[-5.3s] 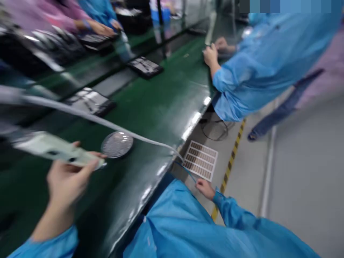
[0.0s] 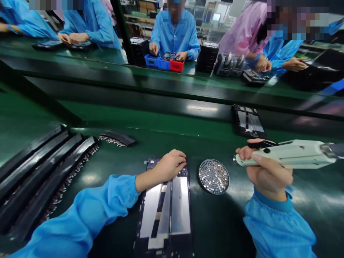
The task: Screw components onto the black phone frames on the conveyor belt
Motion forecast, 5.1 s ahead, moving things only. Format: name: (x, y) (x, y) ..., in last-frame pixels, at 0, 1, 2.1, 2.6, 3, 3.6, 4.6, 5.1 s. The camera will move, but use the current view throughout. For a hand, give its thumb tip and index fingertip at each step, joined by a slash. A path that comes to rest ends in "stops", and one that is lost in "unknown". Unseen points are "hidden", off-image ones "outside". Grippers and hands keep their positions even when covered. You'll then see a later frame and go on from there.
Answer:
white electric screwdriver: (288, 155) (244, 156) (236, 153) (241, 159) (220, 161) (217, 161) (239, 153) (238, 150)
left hand: (184, 162)/(186, 164) (190, 188)/(191, 169) (193, 192)/(192, 174) (193, 192)/(194, 174) (194, 192)/(194, 173) (194, 192)/(194, 173) (193, 194)/(193, 183) (193, 193)/(193, 183)
right hand: (256, 154)/(255, 150) (219, 155)/(221, 148) (216, 154)/(216, 148) (224, 161)/(222, 148) (201, 163)/(199, 153) (199, 162)/(198, 156) (217, 153)/(219, 146) (217, 151)/(219, 146)

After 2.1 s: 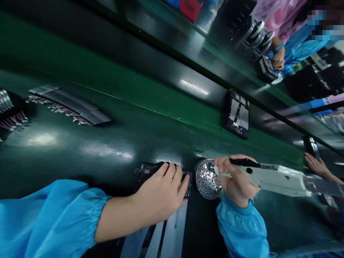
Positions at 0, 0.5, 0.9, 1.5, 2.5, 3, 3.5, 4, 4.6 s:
white electric screwdriver: (269, 178) (302, 209) (271, 207) (264, 203) (273, 179) (269, 174) (269, 175) (271, 236) (249, 225)
left hand: (186, 197)/(187, 175) (187, 199)/(189, 175) (188, 199)/(190, 175) (188, 199)/(190, 175) (186, 201)/(186, 186) (186, 199)/(186, 186) (186, 199)/(186, 187) (185, 197)/(185, 168) (186, 197)/(186, 168)
right hand: (232, 166)/(236, 159) (255, 189)/(263, 174) (220, 185)/(226, 174) (217, 181)/(221, 177) (234, 165)/(241, 159) (232, 163)/(238, 157) (232, 161)/(237, 156) (220, 212)/(229, 198) (205, 205)/(213, 192)

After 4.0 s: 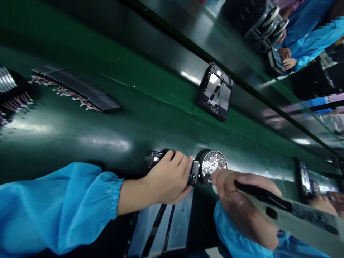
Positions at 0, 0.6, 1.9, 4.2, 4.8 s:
white electric screwdriver: (288, 215) (265, 206) (341, 214) (244, 209) (244, 209)
left hand: (192, 184)/(191, 157) (192, 184)/(192, 158) (182, 183)/(192, 171) (192, 186)/(193, 169) (192, 186)/(192, 169)
right hand: (233, 195)/(246, 183) (218, 190)/(228, 178) (297, 195)/(316, 181) (230, 196)/(220, 188) (246, 203)/(225, 183)

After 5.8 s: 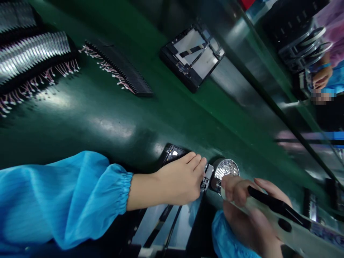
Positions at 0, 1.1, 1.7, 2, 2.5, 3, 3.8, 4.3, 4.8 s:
white electric screwdriver: (282, 221) (281, 221) outside outside outside outside outside outside outside
black phone frame: (172, 204) (175, 206) hidden hidden (225, 195) hidden hidden hidden hidden
black phone frame: (192, 54) (192, 54) (192, 54) (192, 54) (192, 54) (192, 54) (192, 54) (229, 7) hidden
left hand: (203, 188)/(204, 172) (203, 189)/(206, 171) (197, 186)/(205, 175) (197, 184)/(202, 175) (174, 190)/(186, 181) (236, 144)/(239, 135) (199, 108)/(191, 108) unknown
right hand: (253, 200)/(256, 181) (238, 197)/(254, 190) (343, 229)/outside outside (339, 193)/outside outside outside outside outside

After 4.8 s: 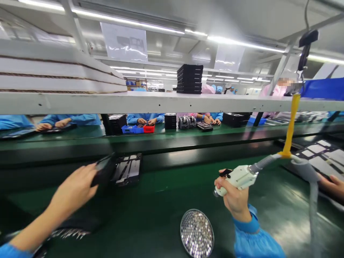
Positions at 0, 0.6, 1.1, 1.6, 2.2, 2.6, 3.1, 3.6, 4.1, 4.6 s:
white electric screwdriver: (238, 179) (244, 182) (232, 178) (217, 175) (219, 172) (219, 171) (221, 170) (224, 170) (196, 198) (192, 201)
black phone frame: (103, 172) outside outside outside outside outside (134, 251) (125, 257) outside outside
left hand: (96, 181)/(104, 174) outside unknown
right hand: (219, 177)/(223, 172) (222, 180)/(230, 180) (213, 179)/(215, 174) (207, 182)/(208, 172) (209, 178)/(215, 178) (210, 178)/(213, 180) (210, 175)/(211, 169) (216, 175)/(214, 165) (185, 205)/(184, 198) (182, 208)/(180, 202)

